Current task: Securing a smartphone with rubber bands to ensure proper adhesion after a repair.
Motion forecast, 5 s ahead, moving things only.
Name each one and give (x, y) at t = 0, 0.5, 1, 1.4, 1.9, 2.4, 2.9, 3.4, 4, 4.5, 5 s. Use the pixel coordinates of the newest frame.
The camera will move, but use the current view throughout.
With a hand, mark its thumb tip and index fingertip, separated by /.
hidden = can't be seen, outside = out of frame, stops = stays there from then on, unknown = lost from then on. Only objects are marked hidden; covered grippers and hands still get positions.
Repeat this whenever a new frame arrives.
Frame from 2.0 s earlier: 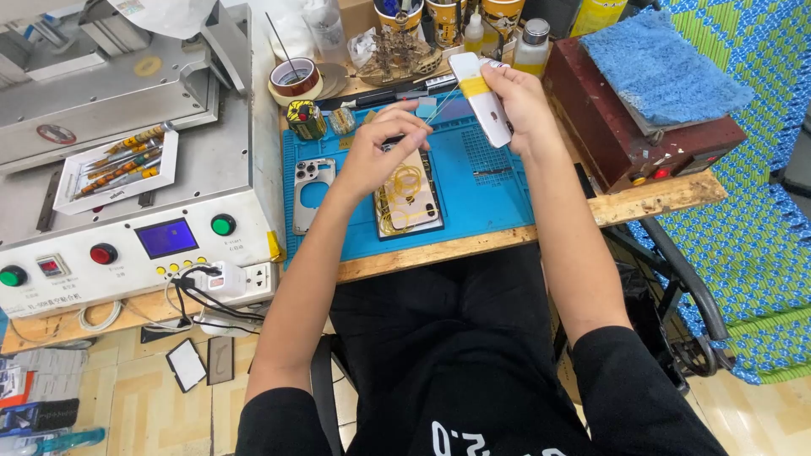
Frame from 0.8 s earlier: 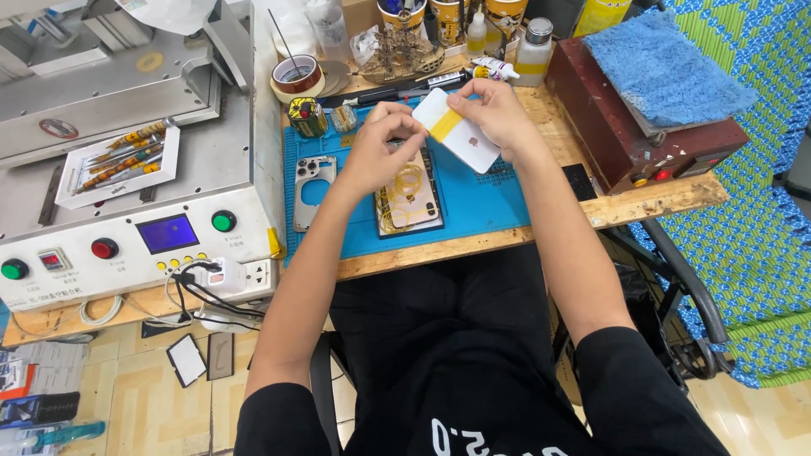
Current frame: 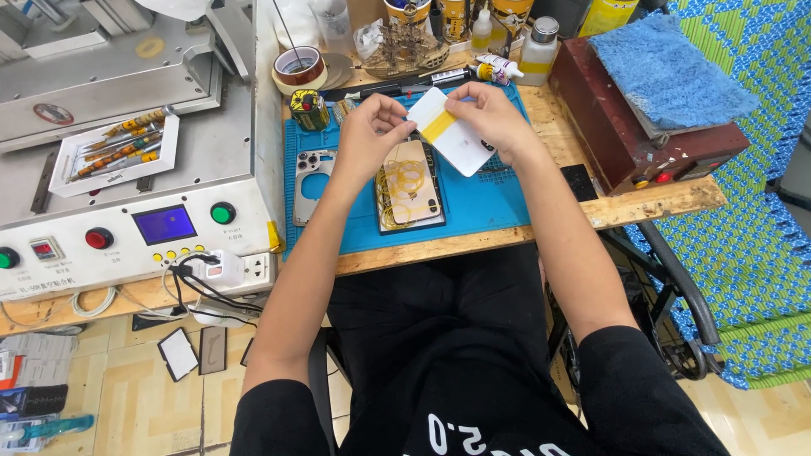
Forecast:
white smartphone: (450, 132) (451, 123) (452, 120) (453, 120) (454, 117) (454, 119) (452, 119) (455, 116) (456, 121) (455, 125) (452, 166)
yellow rubber band: hidden hidden hidden hidden hidden hidden hidden hidden (410, 166) (400, 159) (404, 135)
left hand: (414, 124)/(405, 117) (412, 125)/(413, 117) (415, 127)/(418, 115) (415, 125)/(420, 114) (414, 121)/(418, 107) (420, 129)/(426, 118) (420, 125)/(412, 117) (421, 167)/(421, 163) (411, 164)/(412, 154) (406, 145)/(404, 139) (404, 129)/(406, 112)
right hand: (446, 101)/(447, 107) (448, 92)/(454, 88) (451, 85)/(460, 85) (453, 84)/(463, 85) (455, 83)/(462, 81) (454, 84)/(464, 84) (450, 87)/(454, 83) (465, 82)/(464, 81) (460, 87)/(457, 88) (457, 91)/(452, 92) (427, 140)/(417, 123)

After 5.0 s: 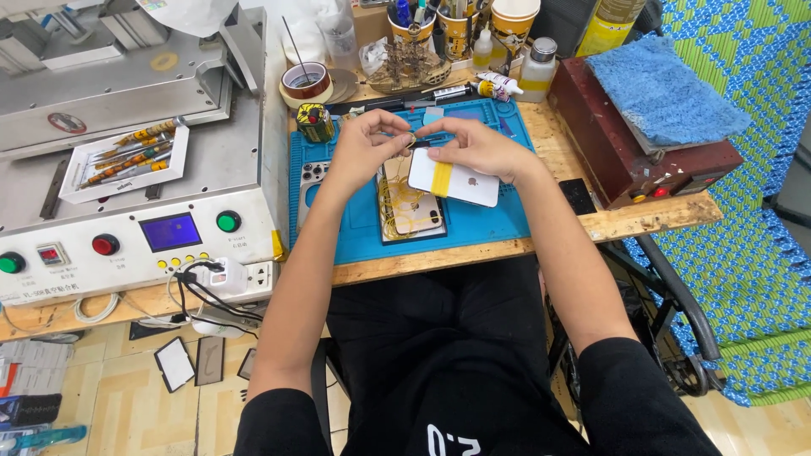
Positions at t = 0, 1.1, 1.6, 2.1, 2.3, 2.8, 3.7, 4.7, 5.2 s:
white smartphone: (454, 179) (455, 176) (454, 178) (459, 150) (464, 136) (463, 179) (452, 139) (448, 126) (452, 127)
yellow rubber band: (408, 148) (424, 145) (424, 144) (427, 128) (433, 137) (427, 144) (436, 126) (433, 114) (438, 116)
left hand: (408, 142)/(410, 126) (421, 144)/(417, 137) (420, 145)/(414, 140) (419, 141)/(410, 144) (428, 156)/(421, 157) (419, 141)/(415, 160) (420, 138)/(419, 101) (414, 126)/(414, 120) (412, 129)/(420, 121)
right hand: (430, 153)/(420, 136) (432, 149)/(427, 148) (432, 150)/(422, 144) (447, 119)/(445, 122) (466, 100)/(466, 108) (435, 151)/(440, 152) (450, 105)/(446, 103) (452, 98)/(468, 89) (456, 94)/(473, 91)

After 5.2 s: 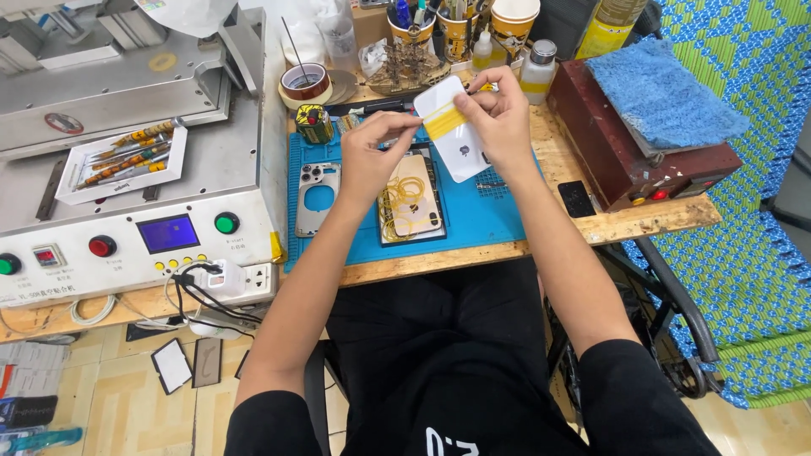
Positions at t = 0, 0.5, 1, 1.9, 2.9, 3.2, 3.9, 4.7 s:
white smartphone: (452, 128) (451, 129) (453, 130) (455, 130) (460, 135) (459, 141) (458, 151) (464, 145)
yellow rubber band: hidden hidden hidden hidden hidden (409, 183) (410, 160) (432, 136)
left hand: (413, 130)/(420, 121) (415, 133)/(423, 127) (415, 134)/(424, 126) (417, 134)/(426, 123) (414, 176)/(411, 172) (414, 175)/(409, 174) (405, 148)/(408, 142) (418, 152)/(415, 158)
right hand: (457, 95)/(473, 92) (455, 96)/(474, 83) (455, 95)/(473, 96) (456, 93)/(476, 99) (457, 94)/(454, 104) (453, 104)/(450, 110) (443, 116)/(439, 118) (453, 108)/(453, 115)

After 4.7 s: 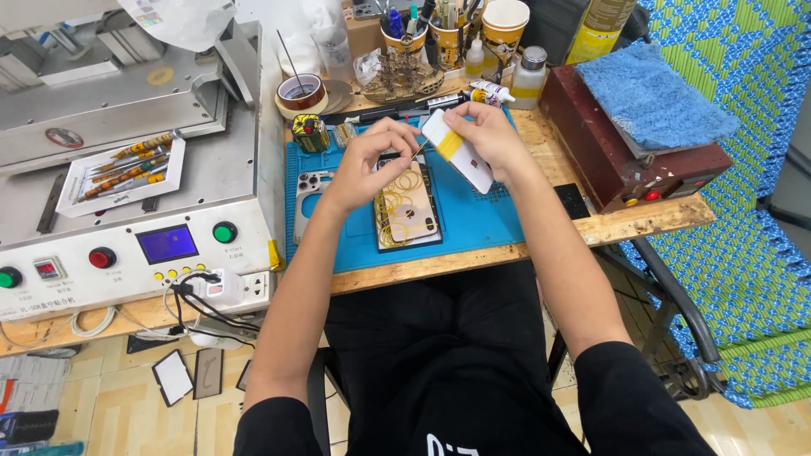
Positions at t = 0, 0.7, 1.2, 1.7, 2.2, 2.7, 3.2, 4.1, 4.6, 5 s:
white smartphone: (457, 151) (460, 200) (445, 155) (438, 152) (442, 145) (444, 142) (446, 142) (412, 127) (426, 138) (413, 124)
yellow rubber band: (424, 143) (422, 165) (428, 147) (417, 133) (422, 126) (427, 131) hidden hidden hidden hidden
left hand: (411, 158)/(409, 165) (415, 160)/(426, 171) (417, 146)/(419, 110) (414, 135)/(404, 111) (408, 134)/(400, 132) (410, 139)/(410, 132) (416, 147)/(416, 141) (381, 116)/(375, 110) (413, 157)/(406, 120) (409, 141)/(405, 134)
right hand: (446, 115)/(447, 122) (425, 185)/(429, 187) (436, 127)/(435, 120) (430, 125)/(434, 111) (437, 112)/(449, 106) (441, 107)/(456, 105) (441, 108)/(457, 110) (418, 145)/(422, 130) (454, 97)/(452, 90) (426, 134)/(421, 108)

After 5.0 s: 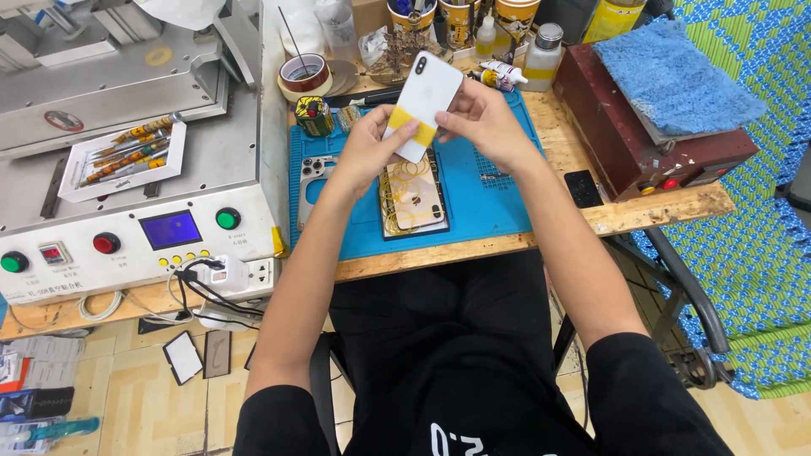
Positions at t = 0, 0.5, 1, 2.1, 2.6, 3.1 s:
white smartphone: (422, 106) (419, 107) (421, 105) (468, 122) (497, 106) (449, 95)
yellow rubber band: hidden hidden hidden hidden (417, 141) (605, 287)
left hand: (417, 124)/(413, 117) (423, 123)/(413, 120) (426, 121)/(422, 121) (404, 126)/(407, 106) (438, 128)/(452, 95) (527, 340)/(600, 287)
right hand: (436, 117)/(430, 89) (428, 132)/(432, 112) (431, 123)/(433, 91) (465, 87)/(458, 76) (480, 80)/(452, 81) (426, 118)/(435, 42)

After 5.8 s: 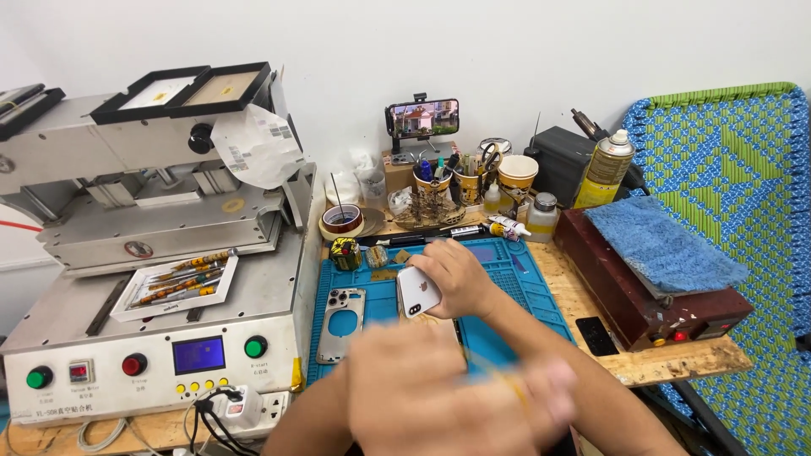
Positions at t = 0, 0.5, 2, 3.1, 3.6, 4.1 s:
white smartphone: (419, 290) (413, 267) (461, 259) stops
yellow rubber band: (504, 380) hidden (435, 259) (449, 256) (450, 243) (452, 246)
left hand: (545, 407)/(562, 389) (412, 246)/(418, 231) (433, 266)/(432, 257) (438, 267)/(445, 263) (434, 261)/(431, 248) (433, 263)/(436, 258)
right hand: (410, 294)/(410, 264) (413, 290)/(413, 243) (467, 239)/(466, 241) (461, 244)/(456, 240) (467, 239)/(470, 236) (467, 239)/(473, 239)

